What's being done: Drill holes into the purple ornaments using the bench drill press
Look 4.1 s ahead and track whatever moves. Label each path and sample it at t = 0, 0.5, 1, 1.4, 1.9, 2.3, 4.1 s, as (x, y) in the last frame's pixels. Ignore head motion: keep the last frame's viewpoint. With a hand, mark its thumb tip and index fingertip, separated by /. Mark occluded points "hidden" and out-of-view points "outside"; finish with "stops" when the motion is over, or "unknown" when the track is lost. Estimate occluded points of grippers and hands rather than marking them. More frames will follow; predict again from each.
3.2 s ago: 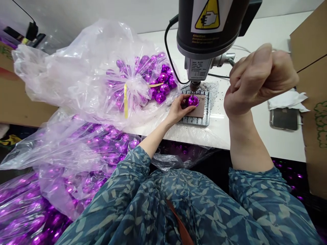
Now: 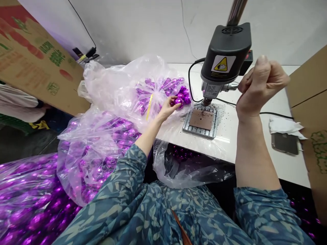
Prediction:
purple ball ornament: (178, 101) (190, 110) (197, 114) (201, 114) (203, 116) (203, 116) hidden
left hand: (179, 106)/(180, 100) (186, 105)/(189, 105) (197, 113)/(194, 109) (201, 120)/(198, 111) (206, 120)/(202, 112) (206, 120)/(201, 113) (183, 106)/(183, 102)
right hand: (266, 57)/(251, 84) (272, 62)/(252, 85) (265, 62)/(252, 85) (264, 62)/(255, 87) (263, 66)/(252, 93) (253, 82)/(251, 102) (268, 47)/(257, 79)

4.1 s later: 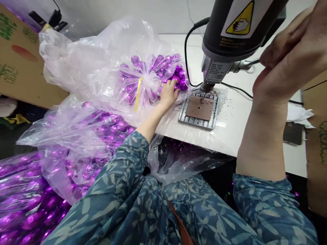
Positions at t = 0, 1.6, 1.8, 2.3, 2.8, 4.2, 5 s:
drill press feed lever: (252, 63) (259, 69) (261, 63) (259, 64) (261, 65) (256, 66) (248, 74)
purple ball ornament: hidden hidden (180, 80) (176, 85) (194, 101) (202, 104) (202, 104)
left hand: (179, 92)/(179, 87) (191, 111)/(196, 113) (179, 87)/(184, 80) (172, 78)/(179, 82) (197, 103)/(193, 96) (206, 110)/(200, 100) (205, 110)/(200, 100)
right hand: outside/(291, 50) outside/(287, 43) outside/(296, 44) outside/(309, 42) outside/(300, 43) (309, 38)/(273, 82) (254, 85)/(249, 103)

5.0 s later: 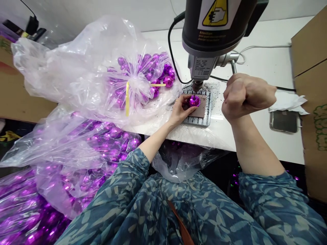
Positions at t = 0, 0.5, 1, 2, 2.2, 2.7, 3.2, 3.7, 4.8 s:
drill press feed lever: (234, 66) (240, 54) (240, 53) (240, 53) (241, 54) (241, 55) (241, 55) (237, 60) (242, 49)
purple ball ornament: (194, 101) (186, 135) hidden hidden hidden hidden hidden hidden hidden
purple ball ornament: hidden hidden (169, 81) (175, 93) (181, 96) (190, 98) (194, 101) (194, 100) (190, 109)
left hand: (198, 107)/(192, 97) (190, 143)/(189, 133) (171, 84)/(174, 82) (172, 86)/(174, 85) (181, 93)/(178, 88) (193, 104)/(187, 93) (198, 107)/(193, 96) (198, 106)/(192, 97) (196, 115)/(192, 106)
right hand: (240, 78)/(239, 97) outside/(288, 24) outside/(268, 25) unknown

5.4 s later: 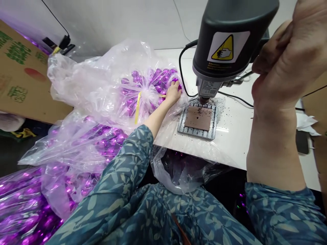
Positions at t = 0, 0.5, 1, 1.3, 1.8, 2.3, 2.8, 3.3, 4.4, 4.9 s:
drill press feed lever: (246, 75) (246, 77) (246, 76) (245, 77) (246, 80) (242, 85) (239, 87) (244, 82) stops
purple ball ornament: hidden (175, 99) (193, 113) (196, 114) (198, 114) (199, 114) (199, 114) (198, 115) hidden hidden
purple ball ornament: hidden hidden hidden hidden hidden hidden hidden hidden (170, 102) (193, 111)
right hand: outside/(291, 39) outside/(262, 38) outside/(292, 37) outside/(295, 42) outside/(280, 51) (274, 73)/(256, 102) (249, 97)/(247, 114) (317, 25)/(283, 66) (318, 16)/(274, 46) outside/(288, 59)

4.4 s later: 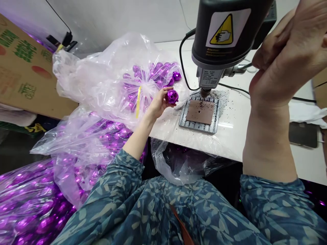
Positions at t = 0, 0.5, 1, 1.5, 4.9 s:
drill press feed lever: (247, 66) (247, 68) (247, 69) (244, 72) hidden
purple ball ornament: (172, 97) (195, 105) (201, 109) (202, 108) hidden
purple ball ornament: hidden (169, 91) (169, 91) (169, 91) (191, 100)
left hand: (168, 90)/(173, 89) (199, 108)/(192, 101) (202, 116)/(199, 103) (202, 116)/(199, 103) (191, 97)/(186, 95)
right hand: outside/(281, 27) outside/(297, 40) outside/(287, 47) (285, 53)/(262, 87) unknown

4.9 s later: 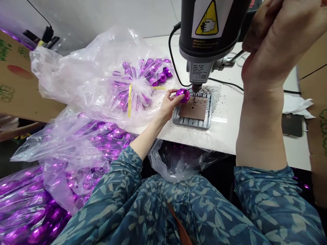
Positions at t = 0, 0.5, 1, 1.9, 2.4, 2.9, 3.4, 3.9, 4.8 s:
drill press feed lever: hidden hidden hidden (231, 69) (235, 59) (237, 55) (239, 52) (237, 56) (237, 57)
purple ball ornament: (183, 95) (191, 101) (194, 104) (194, 104) (193, 104) (170, 153) hidden hidden hidden
purple ball ornament: hidden hidden hidden hidden hidden hidden (166, 79) (177, 98) (195, 103)
left hand: (184, 93)/(179, 91) (194, 106)/(190, 97) (197, 112)/(194, 99) (196, 111)/(193, 99) (196, 111)/(190, 99) (183, 140)/(184, 136) (168, 86)/(169, 80) (175, 93)/(176, 95) (197, 109)/(192, 99)

